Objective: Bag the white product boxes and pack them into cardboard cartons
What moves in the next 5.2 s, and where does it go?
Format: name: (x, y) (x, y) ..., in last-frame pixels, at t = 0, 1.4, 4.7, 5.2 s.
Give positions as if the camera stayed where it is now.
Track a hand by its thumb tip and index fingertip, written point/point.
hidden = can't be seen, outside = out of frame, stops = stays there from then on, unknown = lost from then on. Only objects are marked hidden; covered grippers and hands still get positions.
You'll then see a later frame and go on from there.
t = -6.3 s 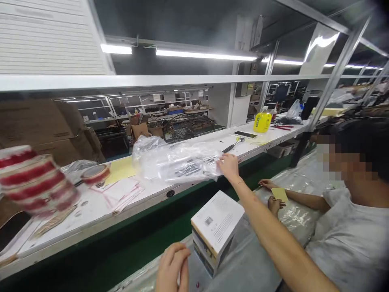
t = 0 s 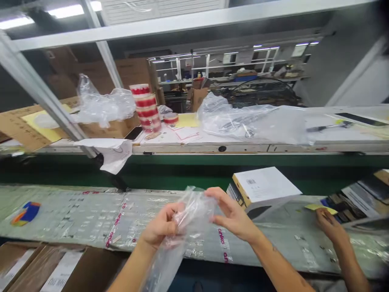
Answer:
white Thunder Trail Pro product box: (263, 195) (263, 195) hidden (259, 212)
clear plastic bag: (185, 223) (288, 238) hidden (260, 215)
left hand: (178, 227)/(181, 225) (238, 219)/(242, 227) unknown
right hand: (209, 219)/(204, 190) (376, 247)/(349, 258) unknown

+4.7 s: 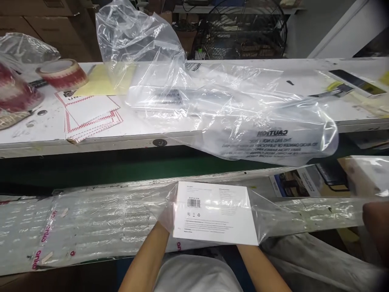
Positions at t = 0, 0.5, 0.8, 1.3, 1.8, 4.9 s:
white Thunder Trail Pro product box: hidden (204, 228) (190, 237) (135, 274) (140, 257) hidden
clear plastic bag: hidden (205, 235) (192, 246) (138, 290) (143, 265) hidden

